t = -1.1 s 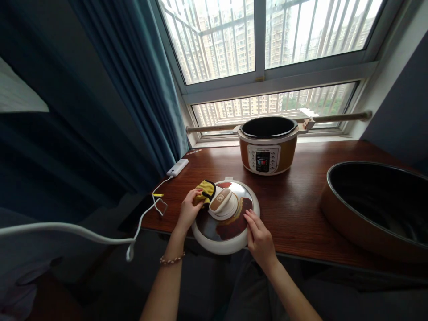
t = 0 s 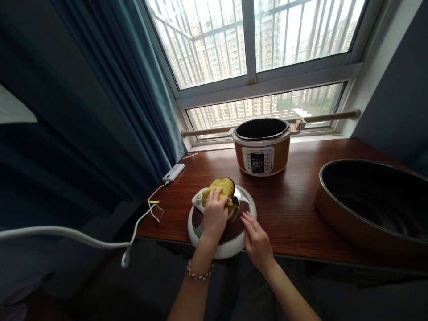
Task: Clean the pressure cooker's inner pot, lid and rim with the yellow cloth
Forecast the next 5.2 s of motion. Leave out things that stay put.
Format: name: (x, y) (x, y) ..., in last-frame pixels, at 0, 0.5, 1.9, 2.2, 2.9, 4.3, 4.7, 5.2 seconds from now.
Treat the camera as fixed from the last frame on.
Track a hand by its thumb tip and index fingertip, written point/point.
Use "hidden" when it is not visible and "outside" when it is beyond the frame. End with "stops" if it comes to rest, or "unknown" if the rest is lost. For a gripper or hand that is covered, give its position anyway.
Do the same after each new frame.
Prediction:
yellow cloth with black trim: (221, 190) (219, 201) (209, 200) (244, 212) (264, 216) (257, 218) (258, 221) (255, 218)
round white-rimmed cooker lid: (222, 219) (221, 218) (200, 195) stops
left hand: (224, 203)/(231, 201) (213, 216)/(217, 215) (210, 207)/(204, 199) (224, 208)/(235, 202) (244, 219)/(241, 211) (248, 218)/(250, 207) (249, 223)/(246, 207) (234, 229)/(233, 215)
right hand: (249, 231)/(240, 217) (250, 231)/(240, 216) (360, 221)/(352, 213) (283, 218)/(261, 215) (283, 218)/(281, 211) (265, 222)/(261, 211) (267, 226)/(271, 211) (276, 208)/(273, 210)

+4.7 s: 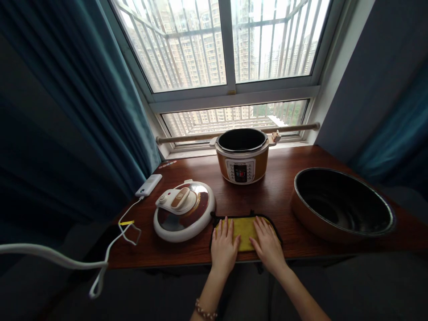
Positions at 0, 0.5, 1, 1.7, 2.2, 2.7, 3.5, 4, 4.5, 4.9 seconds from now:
yellow cloth with black trim: (245, 233) (243, 231) (259, 96) (230, 156) (235, 180) (237, 196) (272, 171) (260, 192) (261, 155) (232, 151)
gold and white pressure cooker body: (242, 157) (242, 157) (242, 157) (241, 159) (244, 175) (246, 186) stops
left hand: (237, 236)/(233, 220) (223, 245)/(221, 231) (224, 247)/(224, 234) (224, 249)/(227, 237) (223, 249)/(228, 237) (217, 241)/(215, 226) (248, 190)/(246, 193) (246, 191)/(246, 196) (247, 191)/(246, 195) (246, 191)/(245, 192)
right hand: (254, 237)/(256, 221) (261, 219)/(258, 221) (238, 122)/(239, 119) (225, 165)/(235, 155) (227, 190)/(240, 175) (226, 198)/(241, 191) (265, 171)/(272, 175) (253, 183)/(262, 190) (266, 160)/(266, 161) (244, 154)/(241, 157)

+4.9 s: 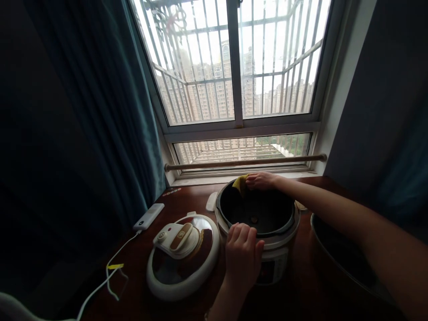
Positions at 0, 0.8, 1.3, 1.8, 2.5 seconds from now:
yellow cloth with black trim: (241, 184) (257, 223) (241, 233) (230, 210) (256, 184)
left hand: (261, 239)/(259, 238) (249, 239)/(251, 220) (273, 235)/(268, 220) (231, 209)/(231, 219) (245, 188)/(253, 189)
right hand: (254, 187)/(251, 191) (253, 229)/(259, 233) (282, 223)/(272, 215) (285, 231)/(275, 231) (283, 231)/(275, 231)

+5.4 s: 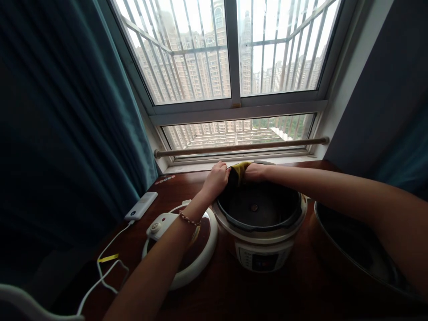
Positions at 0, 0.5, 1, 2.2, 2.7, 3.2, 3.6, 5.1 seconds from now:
yellow cloth with black trim: (239, 172) (274, 218) (268, 221) (265, 189) (252, 195) (273, 216) (269, 225) (296, 181)
left hand: (230, 169)/(231, 171) (230, 168)/(230, 172) (232, 171)/(233, 170) (253, 193)/(260, 193) (245, 208)/(254, 199) (263, 220)/(275, 217) (262, 242)/(270, 221) unknown
right hand: (241, 164)/(245, 172) (261, 211)/(263, 208) (263, 188)/(256, 191) (293, 240)/(287, 226) (294, 241)/(286, 228) (298, 243)/(285, 231) (255, 211)/(258, 213) (281, 179)/(286, 171)

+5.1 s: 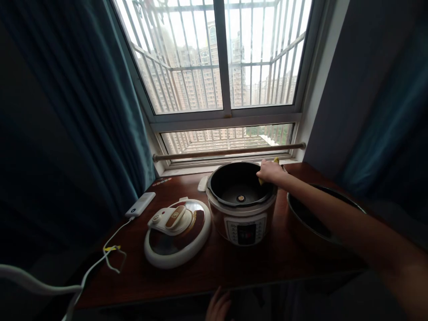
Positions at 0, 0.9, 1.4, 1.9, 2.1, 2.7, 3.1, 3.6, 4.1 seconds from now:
yellow cloth with black trim: (267, 171) (251, 207) (219, 202) (212, 210) (218, 202) (215, 185) (212, 181) (213, 178) (205, 183)
right hand: (259, 172)/(263, 166) (230, 211)/(235, 205) (197, 207)/(202, 201) (229, 188)/(223, 179) (252, 196)/(250, 185) (258, 204)/(251, 199) (259, 203)/(253, 200) (259, 203)/(254, 201) (262, 205)/(256, 204)

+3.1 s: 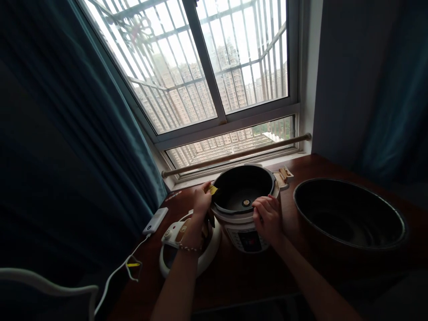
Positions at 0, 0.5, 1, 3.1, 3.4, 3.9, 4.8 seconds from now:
yellow cloth with black trim: (211, 192) (212, 188) (205, 195) (208, 192) (209, 210) (228, 225) (280, 156)
left hand: (212, 190)/(213, 182) (208, 183)/(208, 177) (205, 197)/(207, 197) (204, 194)/(206, 196) (212, 222)/(217, 215) (243, 225)/(250, 223) (226, 221)/(225, 205)
right hand: (257, 210)/(251, 208) (257, 211)/(252, 209) (260, 212)/(254, 212) (260, 213)/(253, 212) (259, 213)/(251, 209) (239, 238)/(228, 218) (274, 152)/(274, 146)

